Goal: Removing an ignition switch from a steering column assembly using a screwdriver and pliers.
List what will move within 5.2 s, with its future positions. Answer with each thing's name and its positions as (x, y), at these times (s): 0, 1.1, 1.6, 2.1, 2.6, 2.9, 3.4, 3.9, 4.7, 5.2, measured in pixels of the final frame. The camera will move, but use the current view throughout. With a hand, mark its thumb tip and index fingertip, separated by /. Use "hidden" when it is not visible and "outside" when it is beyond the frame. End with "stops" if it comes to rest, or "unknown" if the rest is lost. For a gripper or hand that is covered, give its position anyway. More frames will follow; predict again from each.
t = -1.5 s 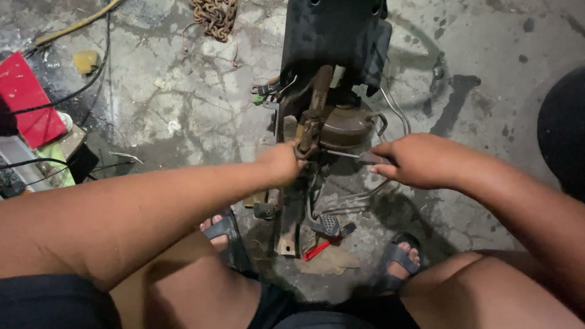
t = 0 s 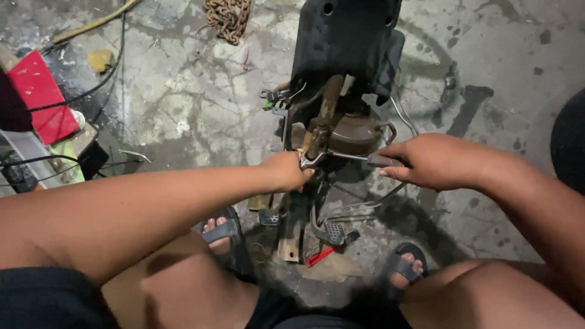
flathead screwdriver: (370, 159) (378, 152) (390, 158) (408, 165) (400, 158) (389, 153) (372, 139) (369, 147) (341, 130) (311, 137)
green wiring connector: (267, 105) (267, 105) hidden hidden hidden hidden (278, 97) (272, 103) (259, 111) (268, 115)
left hand: (315, 171)/(303, 180) (320, 168)/(310, 162) (277, 94)/(276, 63) (281, 97)/(274, 102) (255, 67)/(281, 79) (275, 103)/(290, 74) (290, 106)/(295, 72) (249, 112)/(259, 90) (265, 132)/(260, 94) (269, 128)/(264, 107)
right hand: (384, 172)/(378, 156) (388, 167)/(384, 148) (402, 172)/(393, 156) (422, 182)/(412, 160) (413, 175)/(406, 154) (406, 168)/(398, 150) (388, 157)/(381, 137) (386, 163)/(378, 145) (354, 154)/(348, 130) (321, 154)/(320, 132)

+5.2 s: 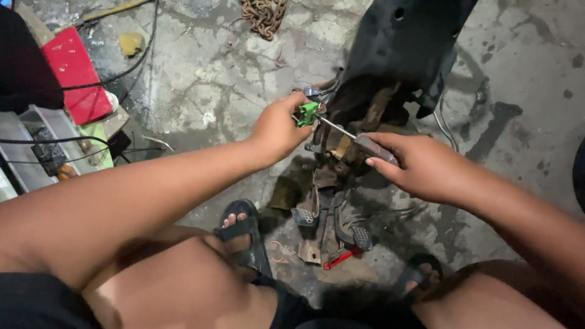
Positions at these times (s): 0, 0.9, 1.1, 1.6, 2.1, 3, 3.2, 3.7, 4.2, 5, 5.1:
flathead screwdriver: (358, 140) (362, 144) (361, 143) (363, 145) (363, 146) (359, 148) (361, 151) (390, 203) (400, 226) (391, 243) (390, 246)
green wiring connector: (307, 113) (311, 115) (313, 114) (306, 120) (308, 126) (308, 120) (303, 119) (308, 123) (309, 119) (312, 121) (312, 124)
left hand: (309, 127)/(306, 106) (314, 128)/(313, 103) (315, 126)/(315, 102) (305, 125)/(308, 111) (308, 126)/(306, 126) (306, 131)/(309, 109) (303, 130)/(301, 110) (311, 130)/(304, 113) (313, 128)/(305, 113) (314, 137)/(307, 111) (314, 139)/(309, 112)
right hand: (370, 158)/(366, 135) (375, 157)/(360, 151) (376, 152)/(366, 144) (374, 158)/(369, 142) (375, 158)/(368, 147) (375, 154)/(371, 142) (376, 162)/(373, 149) (398, 211)/(401, 201) (415, 226)/(411, 220) (405, 242)/(403, 235) (407, 241)/(404, 233)

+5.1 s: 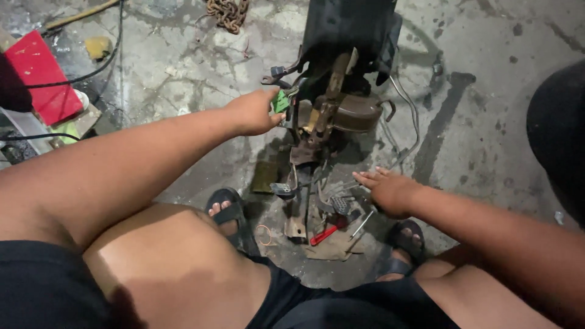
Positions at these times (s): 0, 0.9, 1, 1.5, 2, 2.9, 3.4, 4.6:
flathead screwdriver: (370, 215) (391, 235) (393, 233) (391, 231) (399, 209) (382, 179) stops
steering column assembly with pedals: (336, 84) (337, 81) (339, 83) (340, 84) (342, 85) (342, 85) (344, 87) (347, 68)
green wiring connector: (281, 102) (271, 84) (273, 85) (276, 94) stops
gray electrical cord: (417, 142) (425, 141) (427, 138) (425, 141) (425, 141) (426, 133) (430, 138) (468, 137)
left hand: (283, 115)/(276, 92) (296, 120)/(277, 83) (291, 125)/(278, 86) (324, 143)/(309, 133) (332, 141)/(318, 129) (313, 162)/(342, 137) (315, 154)/(346, 143) (304, 132)/(350, 119)
right hand: (383, 206)/(380, 200) (392, 215)/(396, 202) (395, 211)/(401, 201) (400, 216)/(401, 206) (420, 220)/(422, 218) (386, 169)/(394, 174) (369, 195)/(358, 192) (430, 183)/(416, 191)

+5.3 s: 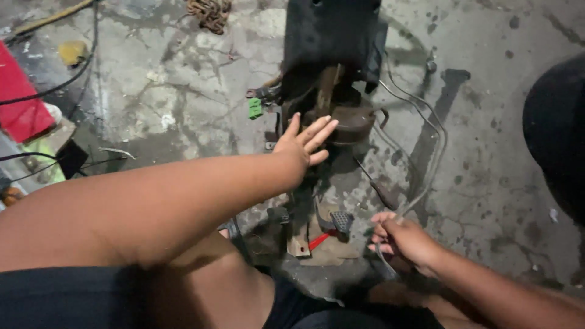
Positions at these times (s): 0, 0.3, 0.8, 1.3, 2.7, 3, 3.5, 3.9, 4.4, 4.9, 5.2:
flathead screwdriver: (375, 185) (375, 185) (375, 185) (375, 185) hidden (398, 123) (414, 118) (415, 118) (400, 117) (385, 110) (370, 114)
gray electrical cord: (442, 154) (432, 147) (415, 145) (423, 147) (419, 163) stops
left hand: (296, 172)/(325, 154) (298, 170)/(327, 154) (296, 173)/(328, 155) (294, 173)/(327, 156) (291, 143)/(329, 126) (288, 152)/(327, 127) (290, 156)/(327, 129) (289, 145)/(324, 128) (289, 152)/(325, 113) (267, 158)/(289, 116) (267, 139)/(274, 109)
right hand: (381, 221)/(370, 220) (361, 208)/(350, 209) (336, 186)/(332, 192) (339, 201)/(348, 210) unknown

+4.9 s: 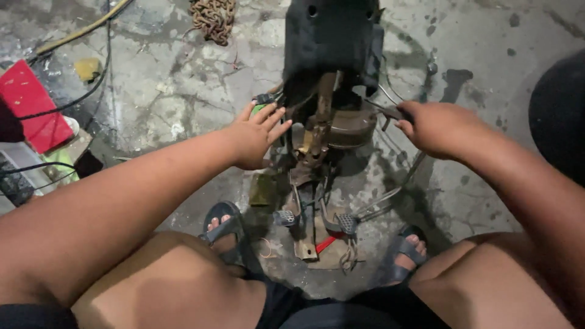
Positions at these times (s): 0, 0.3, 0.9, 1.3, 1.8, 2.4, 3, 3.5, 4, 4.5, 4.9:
flathead screwdriver: (387, 111) (371, 115) (369, 105) (380, 130) (377, 129) (383, 133) (314, 161) (303, 148) (300, 147) (290, 146) (311, 112)
left hand: (273, 162)/(293, 121) (273, 143)/(278, 114) (274, 135)/(254, 109) (259, 117)/(249, 120) (264, 117)/(258, 123) (271, 137)/(267, 142) (272, 148)/(276, 148) (273, 149)/(275, 148) (254, 107)/(244, 98) (271, 104)/(271, 101) (278, 75)/(268, 69)
right hand: (396, 125)/(398, 111) (382, 129)/(380, 110) (382, 124)/(379, 102) (391, 148)/(392, 129) (387, 152)/(381, 131) (394, 152)/(384, 126) (336, 174)/(324, 157) (338, 151)/(317, 147) (318, 149)/(317, 135) (300, 152)/(297, 136) (331, 122)/(326, 99)

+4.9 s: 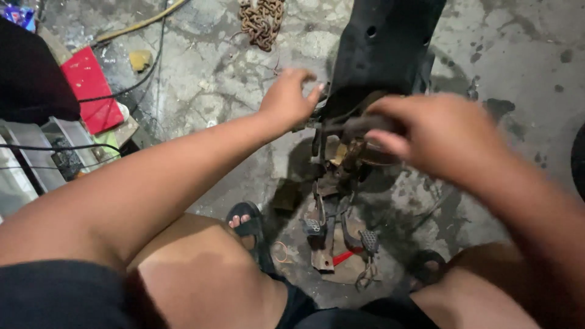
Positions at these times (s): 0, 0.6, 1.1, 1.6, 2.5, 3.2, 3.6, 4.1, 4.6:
flathead screwdriver: (355, 126) (455, 65) (452, 64) (398, 116) (416, 146) (420, 161) (374, 136) (393, 85) (438, 175)
left hand: (324, 86)/(314, 79) (358, 65)/(341, 27) (356, 66)/(340, 25) (367, 64)/(325, 70) (353, 156)/(349, 149) (353, 156)/(346, 145) (353, 155)/(345, 142) (349, 157)/(347, 150) (340, 164)/(347, 152)
right hand: (377, 139)/(373, 116) (468, 91)/(467, 66) (472, 88)/(482, 66) (421, 136)/(423, 101) (440, 169)/(453, 171) (443, 185)/(463, 184) (403, 159)/(421, 152) (403, 124)/(428, 122) (450, 180)/(468, 191)

